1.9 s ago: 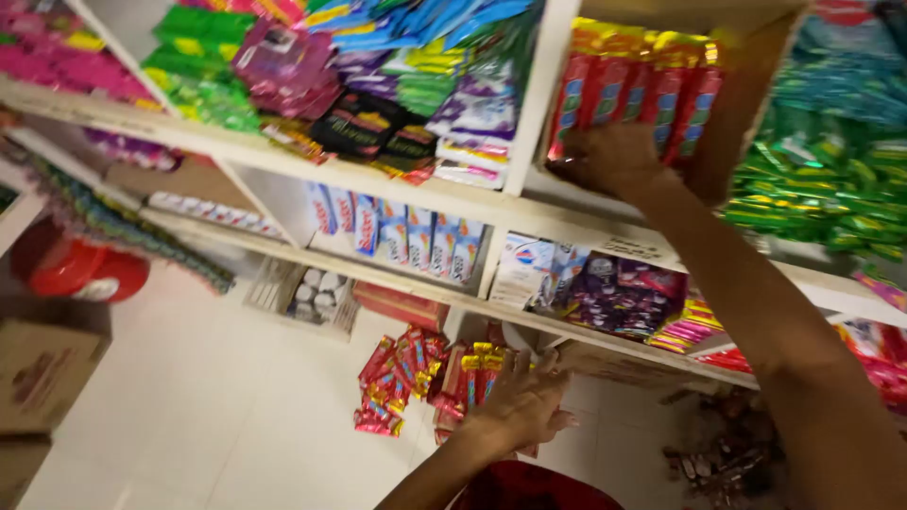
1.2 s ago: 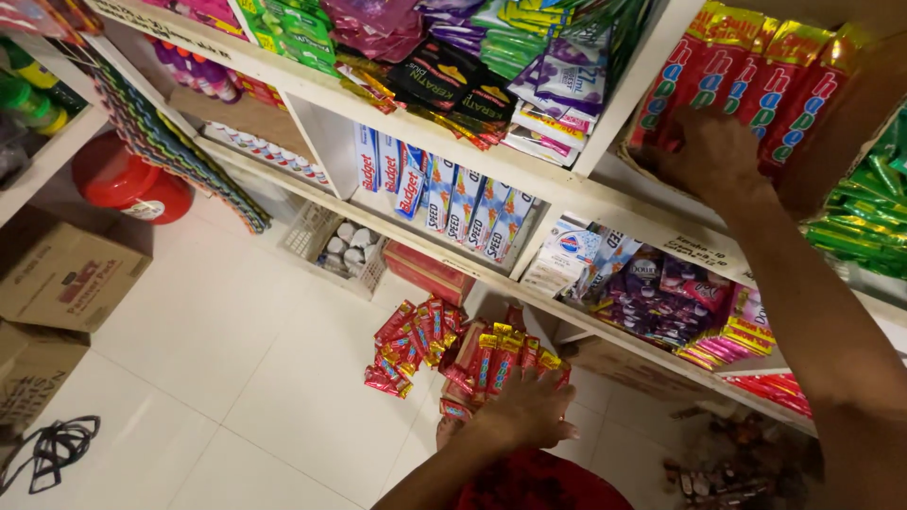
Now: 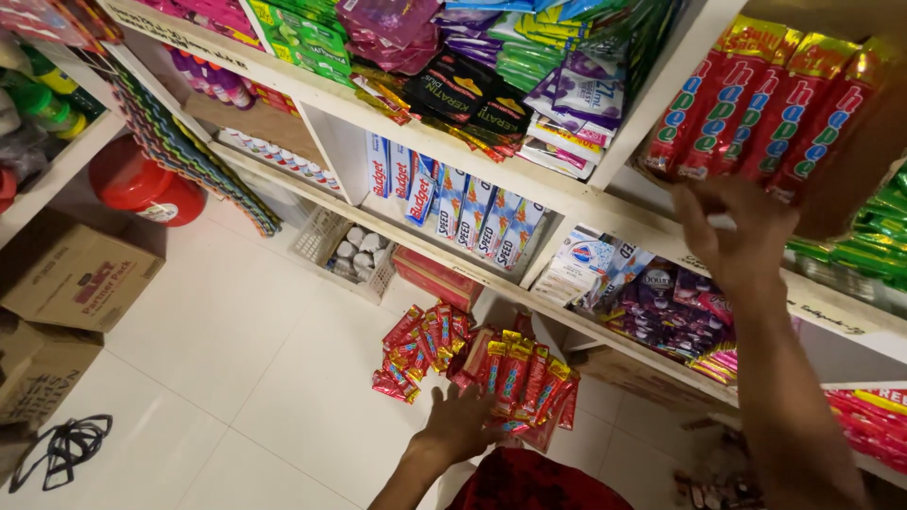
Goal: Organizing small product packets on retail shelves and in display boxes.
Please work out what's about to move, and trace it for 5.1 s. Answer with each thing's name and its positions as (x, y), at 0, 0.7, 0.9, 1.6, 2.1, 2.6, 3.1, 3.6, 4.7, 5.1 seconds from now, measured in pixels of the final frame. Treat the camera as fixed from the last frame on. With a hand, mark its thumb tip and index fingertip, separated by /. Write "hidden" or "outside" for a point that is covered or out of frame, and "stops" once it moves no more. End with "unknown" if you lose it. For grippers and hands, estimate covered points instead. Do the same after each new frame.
strip of red Hapee toothpaste sachets: (507, 424) (507, 424) (507, 424) (507, 424) (507, 424) (507, 424) (507, 424) (507, 424) (469, 419) (470, 413)
left hand: (503, 440)/(493, 398) (488, 452)/(479, 415) (489, 453)/(482, 412) (485, 495)/(468, 453) outside/(472, 487) outside (460, 497)/(447, 481) (463, 475)/(454, 464) (460, 463)/(454, 454) (462, 464)/(454, 455)
right hand: (680, 192)/(693, 195) (535, 372)/(548, 370) (521, 374)/(535, 372) (528, 407)/(540, 407) (536, 435)/(543, 432) (530, 449)/(540, 446) (519, 436)/(522, 423) (495, 402)/(490, 386) (465, 411)/(461, 400) (454, 408)/(458, 403)

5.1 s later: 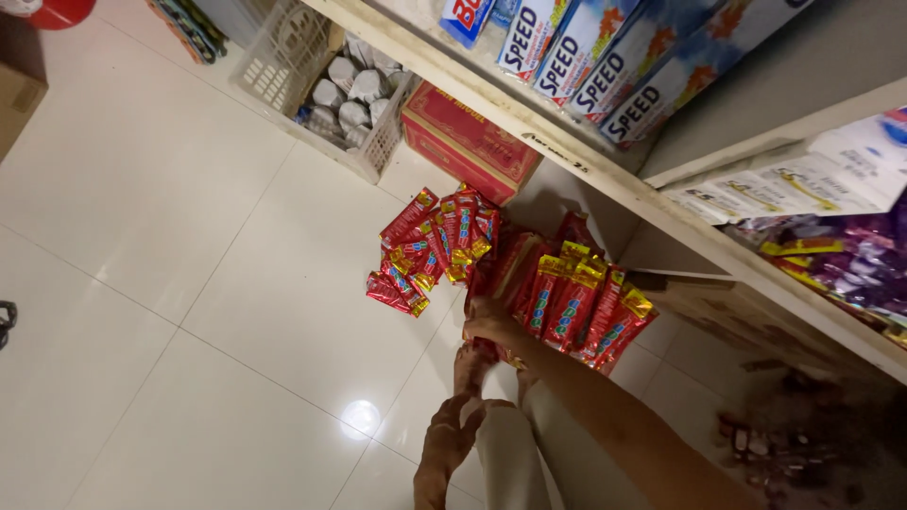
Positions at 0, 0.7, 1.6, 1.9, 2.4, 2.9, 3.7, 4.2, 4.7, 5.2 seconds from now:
strip of red Hapee toothpaste sachets: (489, 337) (535, 399) hidden hidden hidden hidden hidden hidden hidden hidden
left hand: (480, 411)/(467, 393) (509, 371)/(512, 350) unknown
right hand: (465, 326)/(470, 320) (520, 404)/(520, 390) unknown

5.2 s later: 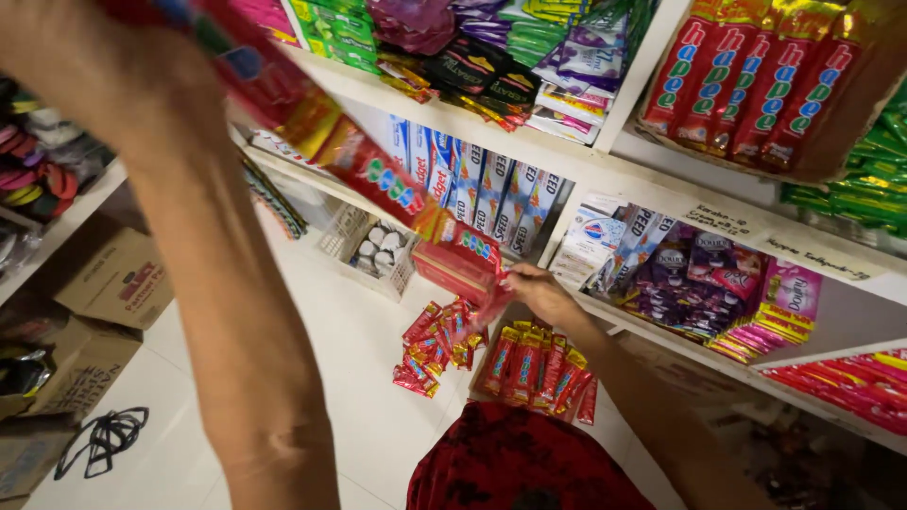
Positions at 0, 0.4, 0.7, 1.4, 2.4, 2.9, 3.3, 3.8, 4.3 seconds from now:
strip of red Hapee toothpaste sachets: (361, 163) (354, 201) (354, 193) (384, 210) (449, 269) (500, 292) (520, 282) (525, 291) (516, 297)
left hand: outside (142, 59)/(166, 72) (144, 47)/(171, 63) outside (443, 214)/(458, 229) (488, 265)/(499, 276) (500, 282)/(504, 282) (514, 284)/(513, 290) (501, 298)/(509, 300)
right hand: (507, 279)/(503, 278) (518, 302)/(505, 271) (528, 290)/(521, 257) (551, 273)/(538, 280) (550, 227)/(549, 179) (515, 288)/(512, 286) (541, 280)/(528, 272) (528, 283)/(533, 284) (531, 291)/(529, 290)

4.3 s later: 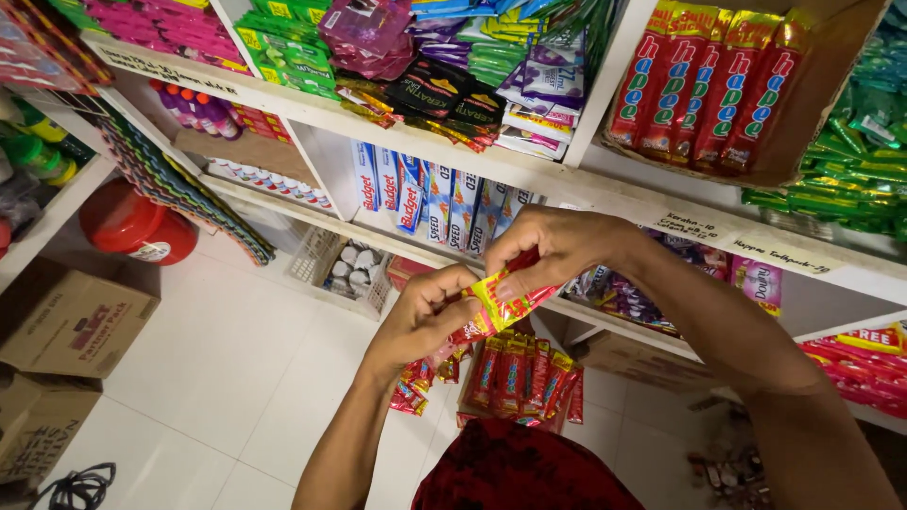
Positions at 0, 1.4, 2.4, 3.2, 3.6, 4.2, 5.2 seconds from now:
strip of red Hapee toothpaste sachets: (490, 306) (504, 336) (492, 334) (475, 311) (515, 316) (521, 306) (529, 297)
red Hapee toothpaste sachet: hidden hidden hidden (613, 257) (571, 221) (601, 231) (680, 54)
left hand: (477, 308)/(485, 309) (502, 330)/(506, 331) (513, 328)/(522, 314) (497, 295)/(499, 294) (552, 298)/(558, 290) (554, 276)/(561, 269) (556, 251)/(564, 238)
right hand: (504, 299)/(502, 298) (515, 327)/(520, 327) (536, 327)/(537, 318) (583, 267)/(581, 268) (558, 231)/(555, 230) (574, 235)/(575, 220) (676, 26)/(662, 31)

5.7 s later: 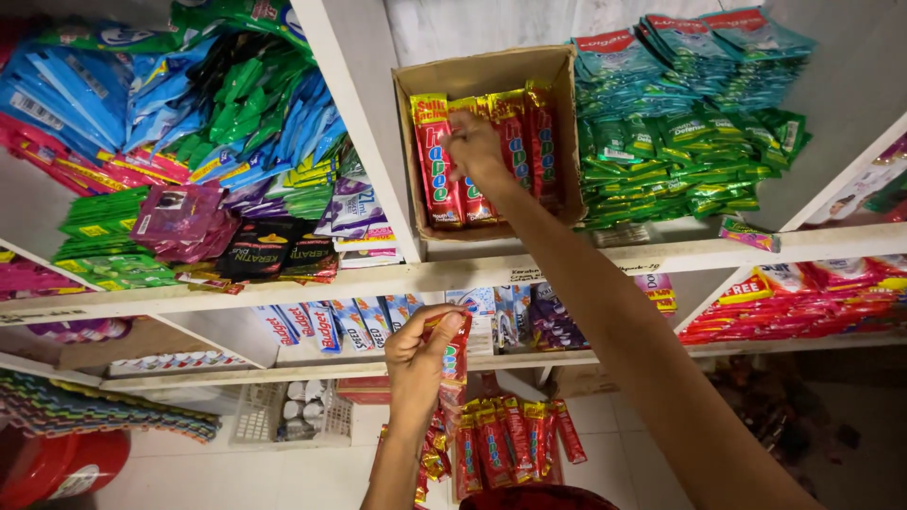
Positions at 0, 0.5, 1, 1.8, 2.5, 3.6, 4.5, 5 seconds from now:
strip of red Hapee toothpaste sachets: (452, 371) (443, 368) (436, 351) (437, 331) (445, 390) (446, 462) (448, 453) (450, 465)
red Hapee toothpaste sachet: (437, 160) (432, 194) stops
left hand: (457, 318)/(459, 307) (439, 314)/(441, 303) (425, 277)/(423, 267) (443, 379)/(447, 362) (432, 424)/(438, 415) (448, 457)/(453, 437) (448, 442)/(449, 438) (450, 440)/(454, 438)
right hand: (444, 135)/(444, 122) (446, 177)/(449, 139) (462, 363)/(451, 341) (419, 349)/(411, 332) (501, 262)/(489, 252) (451, 452)/(452, 440) (457, 438)/(454, 430) (452, 442)/(469, 435)

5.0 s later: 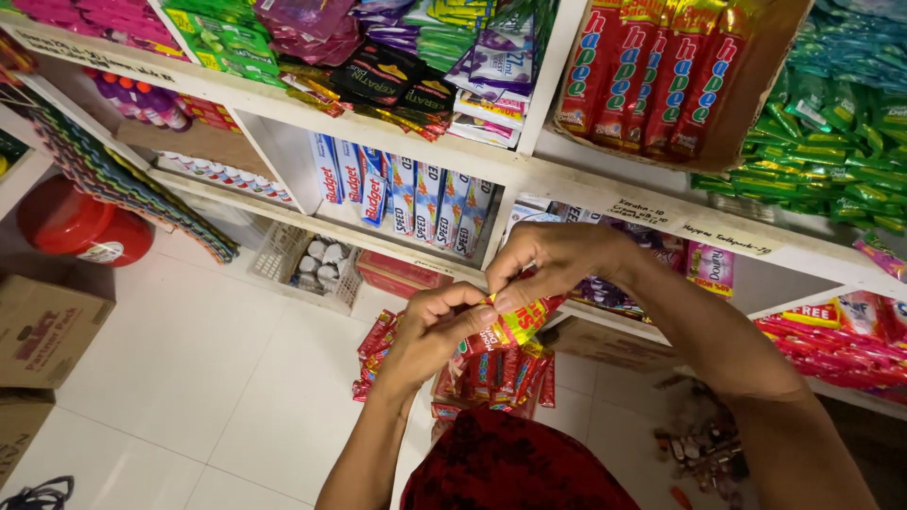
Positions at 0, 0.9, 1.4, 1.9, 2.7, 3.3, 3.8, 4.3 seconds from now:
strip of red Hapee toothpaste sachets: (486, 333) (491, 335) (489, 325) (480, 318) (482, 314) (447, 316) (445, 309) (453, 303)
red Hapee toothpaste sachet: hidden hidden (559, 287) (589, 284) (556, 305) (615, 108) (662, 25) (588, 73)
left hand: (491, 314)/(494, 314) (517, 333)/(521, 326) (517, 317)/(520, 314) (511, 310)/(515, 309) (503, 325)/(507, 329) (469, 299)/(476, 295) (464, 282)/(468, 279) (478, 280)/(484, 277)
right hand: (504, 310)/(515, 314) (535, 326)/(540, 315) (535, 312)/(537, 314) (543, 305)/(548, 301) (527, 329)/(519, 323) (646, 79)/(636, 79) outside (604, 1)/(602, 4)

